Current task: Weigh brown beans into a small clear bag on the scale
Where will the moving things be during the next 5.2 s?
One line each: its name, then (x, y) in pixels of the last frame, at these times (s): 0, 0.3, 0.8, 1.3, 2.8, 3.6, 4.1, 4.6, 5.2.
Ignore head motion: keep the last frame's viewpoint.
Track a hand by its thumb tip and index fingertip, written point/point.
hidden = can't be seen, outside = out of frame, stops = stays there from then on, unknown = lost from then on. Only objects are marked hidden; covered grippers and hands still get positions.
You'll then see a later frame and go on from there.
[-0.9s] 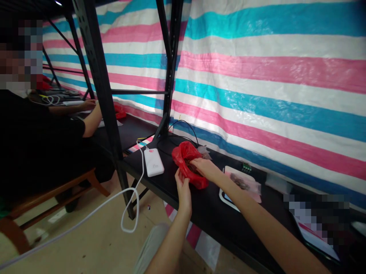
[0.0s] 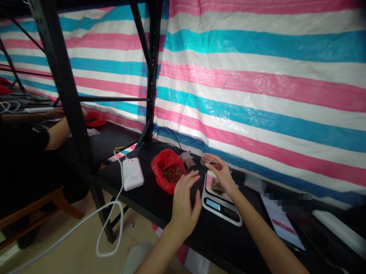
small clear zip bag of beans: (217, 186) (231, 193) (229, 181) (228, 187) (216, 184) stops
small clear plastic scoop cup: (207, 161) (242, 170) (245, 171) (242, 175) (242, 182) (241, 182) (233, 176) (233, 172) (231, 161)
left hand: (197, 194)/(197, 176) (238, 206)/(238, 180) (240, 181)/(239, 171) (240, 183)/(241, 178) (210, 160)/(212, 160) (214, 163)/(215, 163) (198, 174)/(201, 171) (161, 184)/(146, 175) (160, 182)/(156, 171)
right hand: (205, 164)/(206, 156) (240, 174)/(241, 168) (247, 174)/(253, 170) (244, 179)/(245, 170) (237, 182)/(243, 179) (242, 180)/(244, 178) (242, 181)/(242, 177) (229, 173)/(234, 167) (227, 161)/(230, 155)

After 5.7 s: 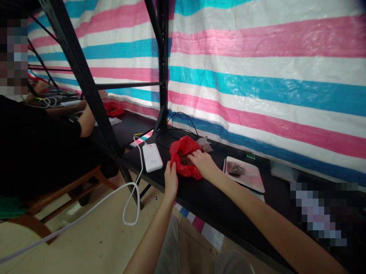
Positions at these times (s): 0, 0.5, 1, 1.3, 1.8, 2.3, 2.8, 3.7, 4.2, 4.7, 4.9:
small clear zip bag of beans: (236, 169) (236, 169) (236, 169) (241, 171) (251, 174) (243, 160) (246, 165) (243, 169) stops
small clear plastic scoop cup: (189, 158) (182, 162) (185, 158) (211, 148) (269, 154) (263, 152) (263, 154) (270, 162) (264, 164) stops
left hand: (174, 162)/(177, 162) (170, 162)/(172, 157) (169, 163)/(172, 158) (173, 165)/(161, 156) (260, 184)/(261, 165) (260, 158)/(259, 152) (259, 161)/(259, 153) (247, 152)/(247, 144) (238, 148)/(240, 149) (238, 149)/(241, 150) (239, 146)/(237, 139)
right hand: (193, 160)/(189, 158) (186, 164)/(178, 159) (184, 163)/(181, 155) (213, 154)/(215, 143) (272, 158)/(271, 147) (269, 157)/(271, 147) (267, 159)/(267, 148) (268, 160)/(275, 156) (260, 164)/(266, 162) (259, 166)/(266, 161) (270, 165)/(273, 160)

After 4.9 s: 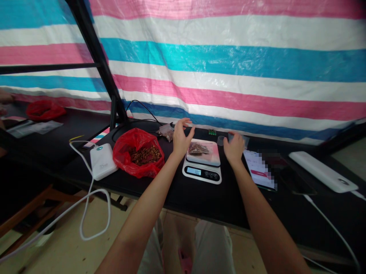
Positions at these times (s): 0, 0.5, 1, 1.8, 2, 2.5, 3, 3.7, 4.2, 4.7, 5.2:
small clear zip bag of beans: (199, 149) (199, 149) (208, 140) (207, 144) (207, 144) (206, 145) (205, 146) (206, 146) (209, 149) stops
left hand: (193, 127)/(190, 120) (185, 125)/(182, 118) (191, 128)/(188, 122) (204, 132)/(205, 134) (203, 132)/(204, 134) (201, 133)/(201, 134) (202, 133)/(202, 134) (204, 135)/(205, 136) (208, 138)/(208, 138) stops
right hand: (225, 138)/(228, 133) (222, 139)/(223, 147) (216, 137)/(213, 138) (217, 135)/(220, 130) (217, 135)/(221, 132) (215, 135)/(224, 136) (214, 136)/(222, 133) (212, 137)/(219, 137) (212, 137)/(217, 133) (210, 139)/(218, 138) (210, 138)/(217, 138)

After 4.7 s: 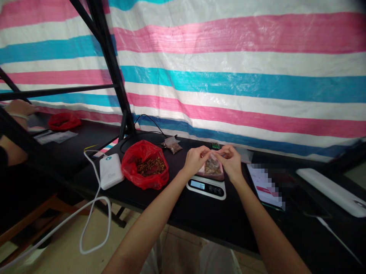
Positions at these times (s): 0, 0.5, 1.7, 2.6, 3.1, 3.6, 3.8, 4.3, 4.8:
small clear zip bag of beans: (212, 163) (211, 164) (208, 157) (205, 164) (205, 164) (204, 163) (207, 158) stops
left hand: (212, 152)/(212, 154) (211, 152)/(212, 153) (204, 146)/(206, 147) (213, 154)/(216, 152) (213, 155)/(214, 151) (213, 154)/(214, 151) (210, 150)/(212, 150) stops
right hand: (213, 152)/(221, 152) (213, 152)/(220, 151) (215, 150)/(214, 143) (205, 159)/(203, 159) (204, 158)/(202, 157) (204, 158)/(202, 157) (206, 157)/(204, 153) (209, 153)/(205, 154) (209, 154)/(205, 153)

